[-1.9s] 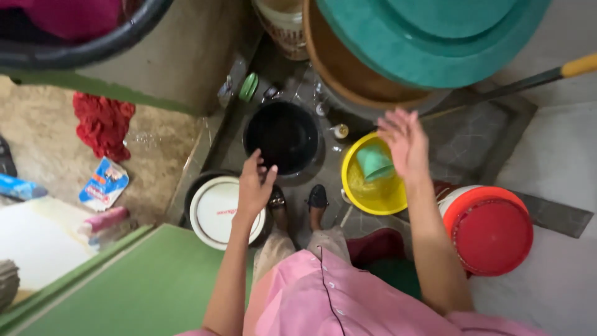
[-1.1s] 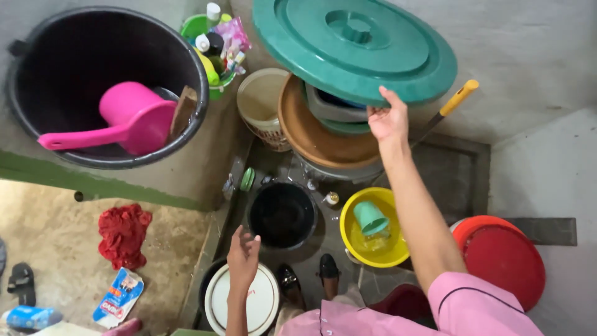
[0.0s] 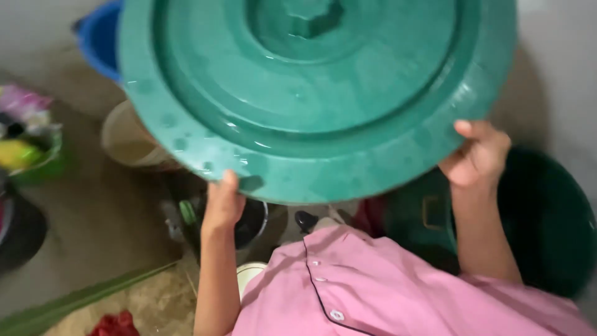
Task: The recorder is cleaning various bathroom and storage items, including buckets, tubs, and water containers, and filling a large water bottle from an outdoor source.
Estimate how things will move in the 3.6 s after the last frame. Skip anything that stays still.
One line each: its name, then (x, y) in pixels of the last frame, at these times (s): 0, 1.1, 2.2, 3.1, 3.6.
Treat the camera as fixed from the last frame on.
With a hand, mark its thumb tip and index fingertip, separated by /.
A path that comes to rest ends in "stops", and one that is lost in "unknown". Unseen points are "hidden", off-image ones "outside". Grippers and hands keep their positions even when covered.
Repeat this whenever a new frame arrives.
large teal round lid: (315, 47) (514, 222) hidden hidden hidden
long floor brush with yellow grip: (246, 72) (246, 72) (246, 72) (308, 48) (268, 36)
gray bin with stacked basins: (117, 61) (117, 61) (117, 61) (219, 66) (214, 57)
left hand: (223, 168)/(229, 148) (351, 174)/(343, 162) (216, 203)/(219, 208) (265, 155)/(270, 155) (239, 161)/(245, 157)
right hand: (460, 125)/(448, 90) (468, 263)/(480, 267) (267, 85)/(283, 59) (352, 39)/(356, 59) (312, 35)/(314, 33)

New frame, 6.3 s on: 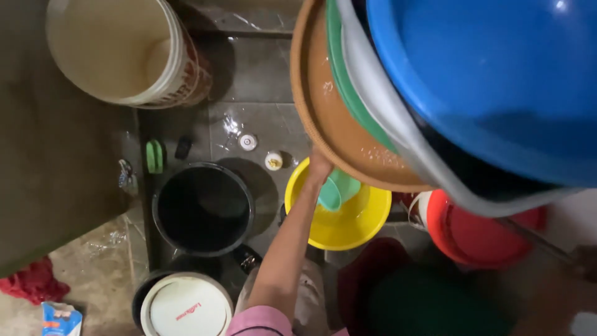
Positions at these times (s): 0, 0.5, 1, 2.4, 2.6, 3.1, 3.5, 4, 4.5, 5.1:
long floor brush with yellow grip: hidden (492, 251) (490, 229) (523, 301) (514, 272) (495, 252) (464, 233) (425, 212) (388, 163) (290, 215)
gray bin with stacked basins: (420, 103) (447, 107) (425, 79) stops
yellow bucket: (340, 205) (340, 205) (340, 205) (340, 205) (340, 205) (337, 205) (341, 198) (331, 201) (315, 196) (315, 196)
left hand: (340, 151)/(339, 140) (400, 176)/(392, 165) (261, 209)/(259, 205) (168, 321)/(154, 282) (236, 272)/(229, 248) (297, 214)/(284, 199) (297, 206)/(290, 199) (292, 223)/(285, 218) (248, 221)/(241, 209) outside/(390, 322)

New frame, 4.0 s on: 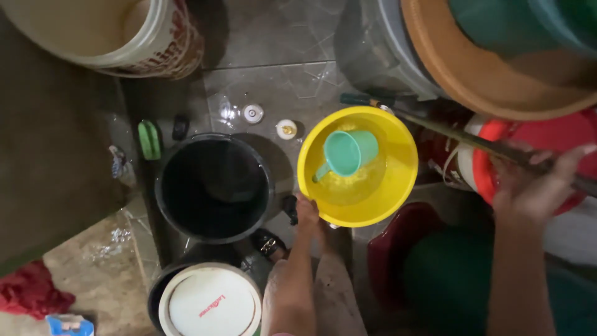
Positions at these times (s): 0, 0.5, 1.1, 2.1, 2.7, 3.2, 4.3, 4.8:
long floor brush with yellow grip: (504, 152) (465, 85) (420, 120) (243, 77) (259, 60) (228, 57) (239, 130) (221, 51)
yellow bucket: (357, 166) (352, 152) stops
left hand: (315, 195)/(306, 191) (273, 192)/(262, 180) unknown
right hand: (588, 158)/(538, 166) (520, 42)/(507, 57) (347, 103)/(353, 103) (252, 49)/(256, 61) (261, 61)/(259, 56) (217, 51)/(231, 65) (248, 96)/(244, 94) (245, 31)/(259, 44)

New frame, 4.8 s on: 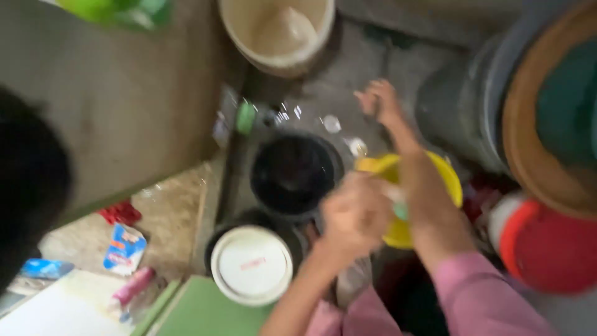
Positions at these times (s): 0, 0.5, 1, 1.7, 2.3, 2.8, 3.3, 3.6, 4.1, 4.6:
long floor brush with yellow grip: (381, 121) (479, 95) (501, 71) (498, 94) (445, 117) (391, 124) (355, 110) (341, 98) (333, 110) (332, 146)
cream pail with red print: (278, 28) (278, 28) (275, 49) (261, 94) (268, 91) stops
left hand: (377, 209)/(377, 196) (292, 99)/(283, 107) (284, 56)/(284, 61) (262, 145)/(265, 143) outside/(587, 174) (479, 222)/(469, 226) (342, 154)/(339, 184) (426, 150)/(420, 162) (345, 166)/(344, 194) (394, 221)/(381, 232)
right hand: (374, 92)/(379, 103) (478, 82)/(484, 90) (569, 91)/(561, 96) (508, 82)/(512, 89) (419, 84)/(424, 99) (342, 103)/(353, 117) (335, 93)/(347, 103) (323, 97)/(333, 103) (314, 100)/(327, 105) (312, 109)/(323, 118)

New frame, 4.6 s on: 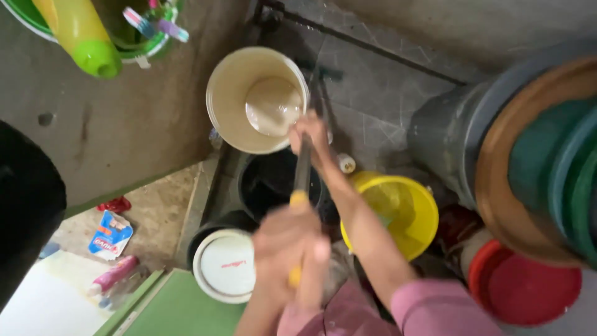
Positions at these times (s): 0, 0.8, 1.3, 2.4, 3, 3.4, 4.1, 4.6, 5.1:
long floor brush with yellow grip: (304, 159) (308, 158) (295, 163) (296, 187) (312, 193) (306, 178) (283, 114) (241, 86) (251, 102)
left hand: (328, 240)/(317, 248) (320, 226)/(307, 250) (303, 277)/(296, 277) (260, 271)/(260, 284) (295, 264)/(281, 276) (358, 276)/(326, 282) (196, 91)/(213, 125) (97, 56)/(105, 56) (122, 72)/(108, 72)
right hand: (297, 117)/(306, 127) (300, 147)/(311, 156) (295, 146)/(309, 154) (294, 148)/(306, 155) (315, 158)/(325, 170) (303, 144)/(318, 156) (285, 122)/(297, 117) (241, 118)/(246, 95) (321, 183)/(324, 170)

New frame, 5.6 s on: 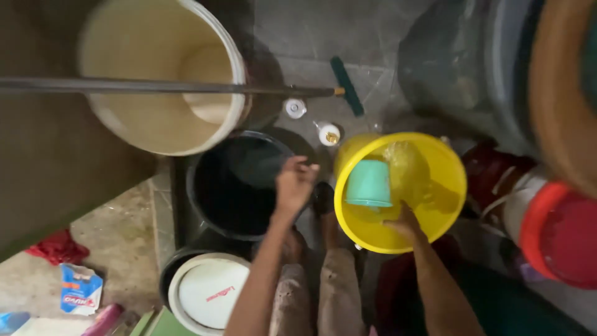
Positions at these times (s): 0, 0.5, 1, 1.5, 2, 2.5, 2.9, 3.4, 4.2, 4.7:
mint green water dipper: (368, 184) (417, 165) (444, 173) (576, 136) (519, 64) (431, 9) (459, 175) (416, 161) (444, 24) hidden
left hand: (311, 168)/(303, 162) (350, 182)/(341, 173) (372, 166)/(362, 158) (412, 115)/(410, 110) (366, 87)/(365, 85) (328, 40)/(323, 37) (353, 117)/(352, 120) (347, 144)/(348, 136) (336, 45)/(330, 21) (250, 39)/(236, 20)
right hand: (381, 221)/(396, 198) (392, 201)/(406, 198) (399, 206)/(398, 211) (411, 169)/(425, 164) (396, 146)/(408, 142) (375, 113)/(386, 97) (410, 240)/(419, 236) (388, 200)/(388, 201) (370, 114)/(381, 98) outside

